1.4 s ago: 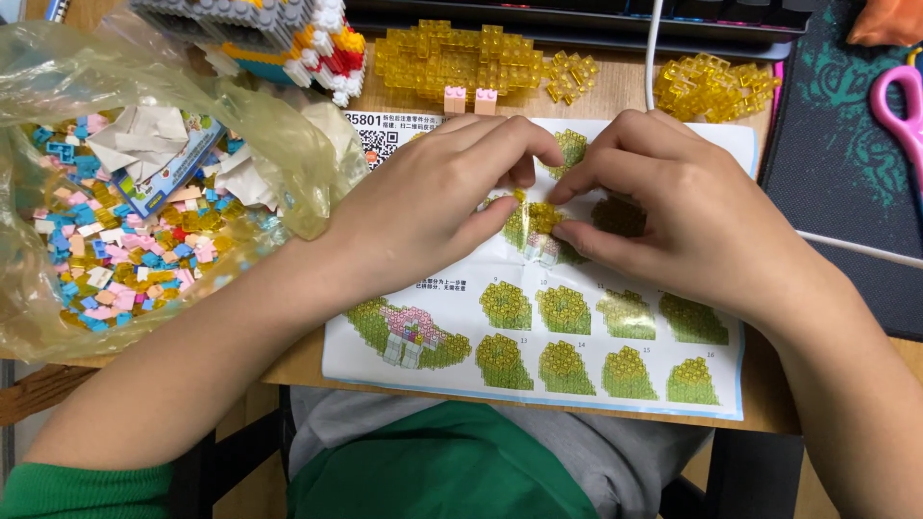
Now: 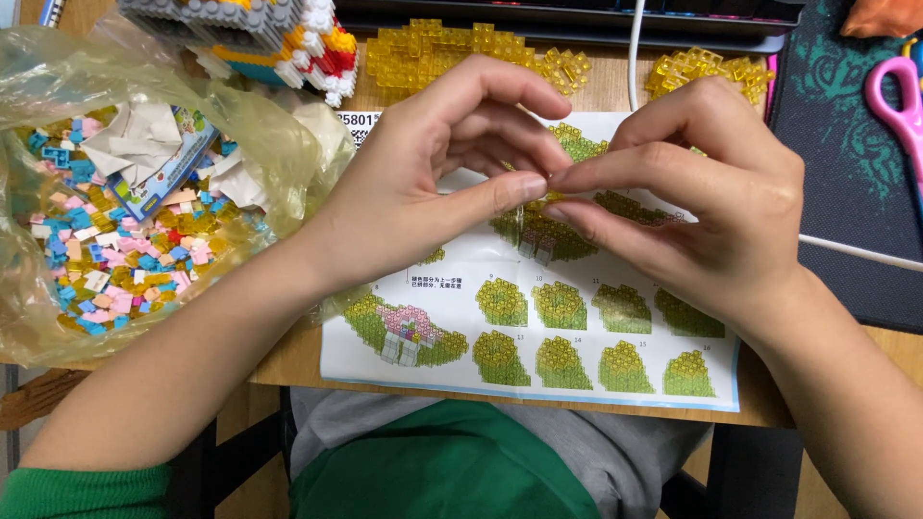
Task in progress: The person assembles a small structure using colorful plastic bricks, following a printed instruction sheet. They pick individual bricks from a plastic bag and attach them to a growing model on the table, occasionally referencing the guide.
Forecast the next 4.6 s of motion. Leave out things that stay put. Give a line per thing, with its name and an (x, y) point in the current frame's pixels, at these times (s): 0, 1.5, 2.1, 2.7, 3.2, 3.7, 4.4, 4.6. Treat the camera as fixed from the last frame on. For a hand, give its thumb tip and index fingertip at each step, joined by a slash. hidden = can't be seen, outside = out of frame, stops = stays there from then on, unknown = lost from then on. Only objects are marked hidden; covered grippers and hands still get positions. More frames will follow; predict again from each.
small translucent yellow brick assembly: (537, 216) (537, 216) (537, 216) (537, 216) (560, 204) (628, 145) (684, 92) (749, 64)
left hand: (545, 188)/(558, 114) (497, 201)/(536, 151) (499, 200)/(539, 158) (500, 184)/(540, 158) (502, 178)/(544, 158) (507, 190)/(540, 170) (525, 221)/(545, 220) (533, 248)/(537, 244)
right hand: (552, 198)/(568, 174) (581, 185)/(584, 173) (554, 247)/(562, 194) (573, 218)/(554, 195) (573, 224)/(570, 187) (633, 156)/(632, 127) (688, 104)/(690, 76) (758, 76)/(758, 46)

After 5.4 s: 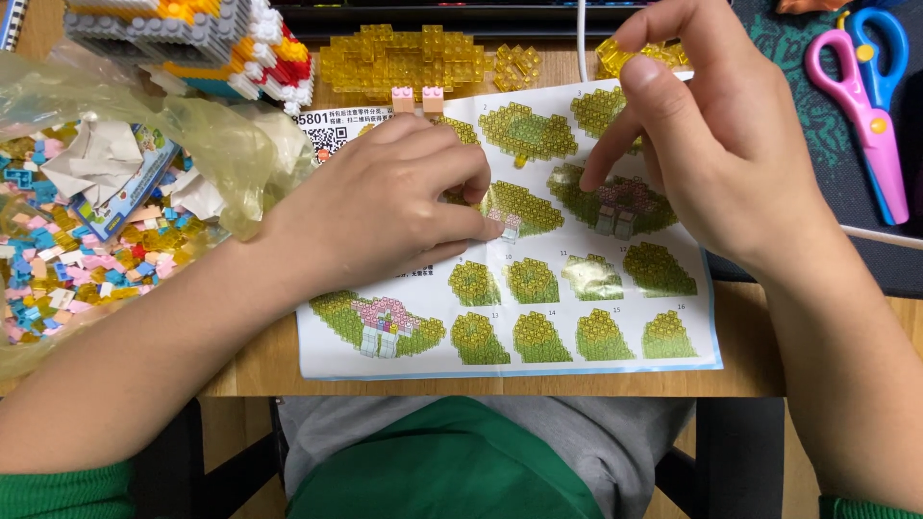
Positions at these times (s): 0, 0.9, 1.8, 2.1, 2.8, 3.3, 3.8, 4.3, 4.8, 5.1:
small translucent yellow brick assembly: (613, 58) (507, 245) (491, 217) stops
left hand: (493, 233)/(492, 230) (463, 205)/(474, 181) (462, 206)/(476, 168) (457, 204)/(475, 168) (457, 204)/(474, 168) (455, 215)/(469, 167) (454, 210)/(467, 173) (466, 202)/(477, 176) (485, 200)/(484, 166) (488, 168)/(487, 163)
right hand: (629, 63)/(622, 53) (523, 273)/(516, 232) (501, 243)/(504, 210) (505, 237)/(503, 209) (502, 236)/(496, 206) (521, 222)/(504, 214) (558, 152)/(529, 136) (523, 165)/(529, 151) (520, 187)/(538, 154) (513, 188)/(540, 155)

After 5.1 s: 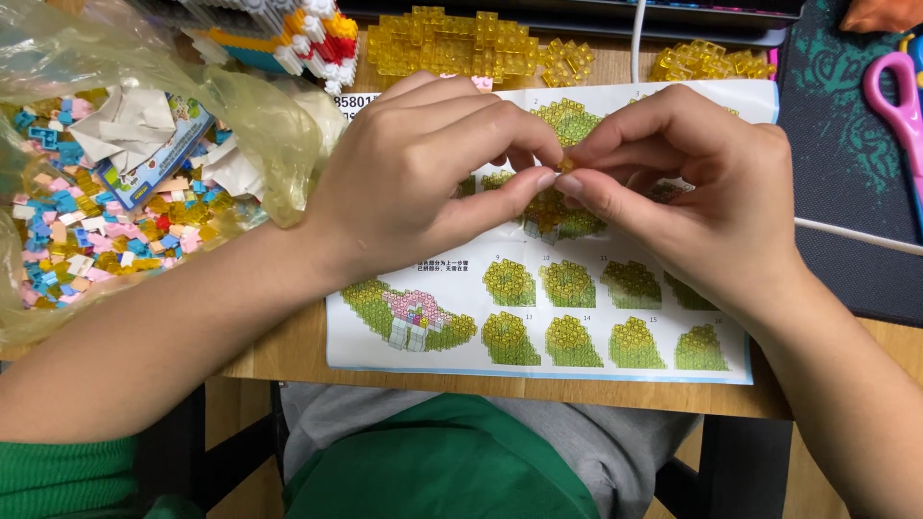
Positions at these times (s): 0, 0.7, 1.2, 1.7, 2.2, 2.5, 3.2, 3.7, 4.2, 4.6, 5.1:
tiny translucent yellow brick: (565, 164) (567, 178) (562, 171) (581, 153) (545, 192) (544, 189) (541, 192) (541, 189) (548, 172) (545, 174) (573, 161)
left hand: (548, 163)/(548, 158) (551, 177)/(555, 160) (552, 177)/(549, 158) (531, 218)/(524, 172) (529, 199)/(520, 184) (529, 198)/(517, 184) (531, 198)/(509, 200) (526, 203)/(511, 200) (529, 196)/(510, 196) (531, 192)/(515, 196) (564, 167)/(578, 144)
right hand: (565, 186)/(598, 154) (557, 193)/(591, 176) (562, 186)/(574, 159) (593, 149)/(592, 146) (556, 191)/(559, 188) (552, 190)/(553, 187) (550, 194)/(558, 198) (549, 207)/(557, 206) (565, 210)/(558, 218) (555, 181)/(547, 165) (564, 150)/(595, 147)

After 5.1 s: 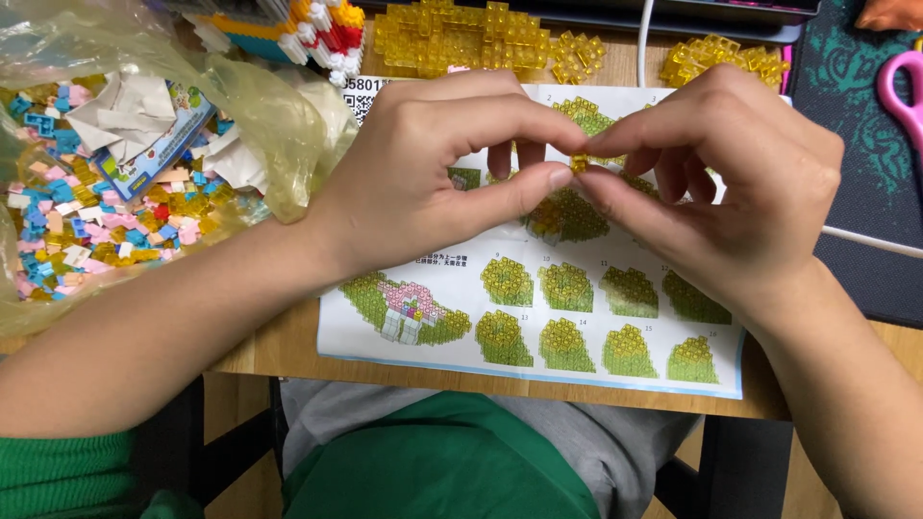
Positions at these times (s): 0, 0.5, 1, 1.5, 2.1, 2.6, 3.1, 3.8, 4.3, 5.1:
small translucent yellow brick assembly: (545, 215) (545, 215) (545, 215) (545, 215) (545, 215) (545, 215) (546, 206) (542, 189) stops
tiny translucent yellow brick: (578, 163) (582, 164) (581, 151) (582, 149) (581, 162) (582, 161) (582, 140) (562, 169) (558, 169) (551, 175)
left hand: (569, 171)/(584, 147) (567, 161)/(592, 154) (563, 151)/(592, 134) (561, 146)/(592, 137) (565, 161)/(586, 153) (557, 267)/(545, 182) (533, 218)/(527, 189) (534, 207)/(524, 176) (537, 205)/(543, 160) (539, 205)/(544, 160)
right hand: (570, 151)/(602, 149) (564, 179)/(593, 155) (582, 166)/(595, 132) (583, 167)/(592, 116) (586, 172)/(597, 149) (594, 177)/(592, 156) (585, 159)/(597, 137) (569, 177)/(576, 170) (564, 179)/(571, 168) (569, 177)/(565, 157)

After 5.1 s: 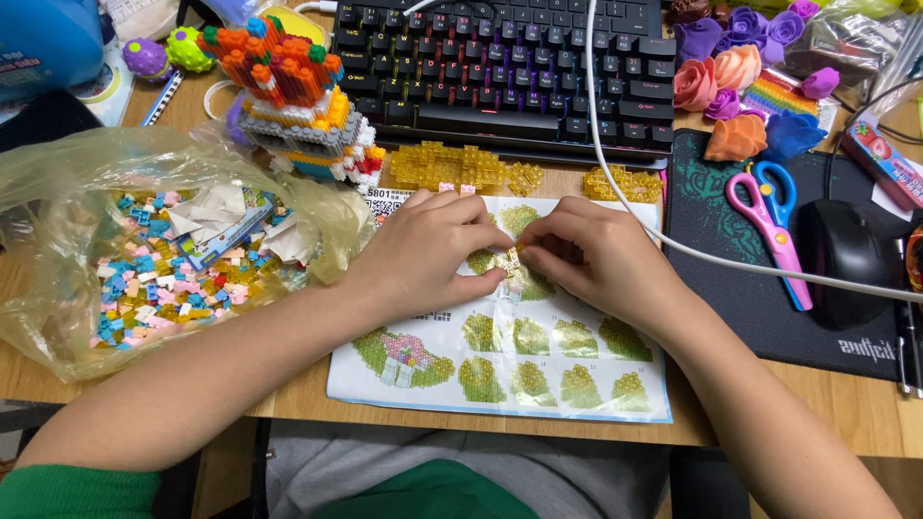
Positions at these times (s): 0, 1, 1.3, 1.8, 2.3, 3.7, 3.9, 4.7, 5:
left hand: (506, 275)/(509, 244) (507, 279)/(507, 251) (508, 283)/(506, 256) (515, 293)/(497, 249) (508, 262)/(512, 237) (503, 264)/(502, 242) (503, 265)/(501, 246) (511, 295)/(496, 254) (512, 291)/(497, 258)
right hand: (526, 255)/(522, 242) (527, 264)/(528, 261) (535, 271)/(522, 258) (527, 280)/(519, 257) (537, 263)/(527, 242) (562, 273)/(571, 268) (564, 271)/(569, 265) (565, 267)/(566, 208) (567, 259)/(582, 211)

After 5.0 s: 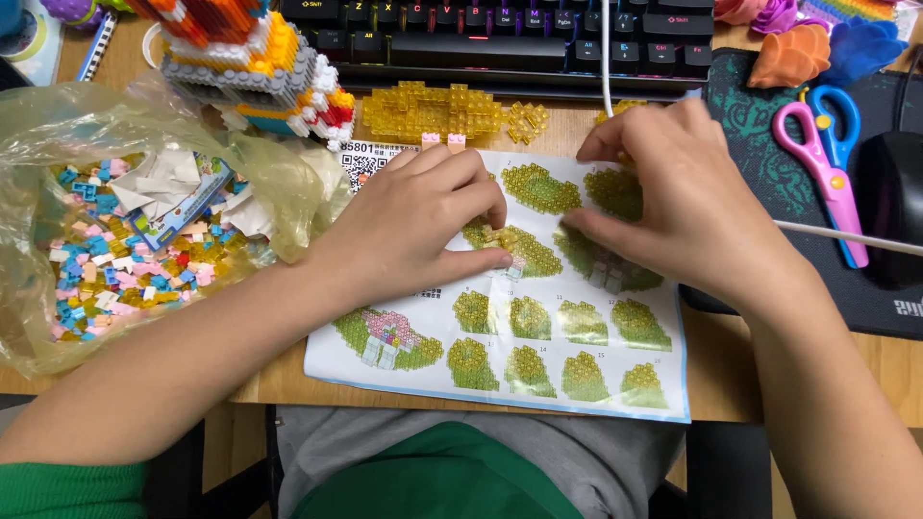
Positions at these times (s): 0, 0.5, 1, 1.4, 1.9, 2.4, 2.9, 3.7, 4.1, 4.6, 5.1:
printed instruction sheet: (502, 275) (522, 273) (534, 278) (534, 276) (534, 276) (532, 278) stops
small translucent yellow brick assembly: (500, 236) (519, 256) (524, 308) (525, 308) (525, 309) stops
left hand: (509, 263)/(490, 225) (523, 268)/(508, 238) (530, 304)/(518, 279) (528, 305)/(515, 280) (529, 305)/(516, 280) (530, 307)/(521, 284) (528, 307)/(519, 284) (530, 308)/(520, 285) (528, 309)/(517, 289) stops
right hand: (574, 222)/(592, 163) (598, 172)/(578, 154) (605, 156)/(587, 139) (605, 157)/(587, 139) (605, 160)/(586, 139) (604, 159)/(585, 140) (603, 161)/(584, 144) (601, 164)/(582, 145) stops

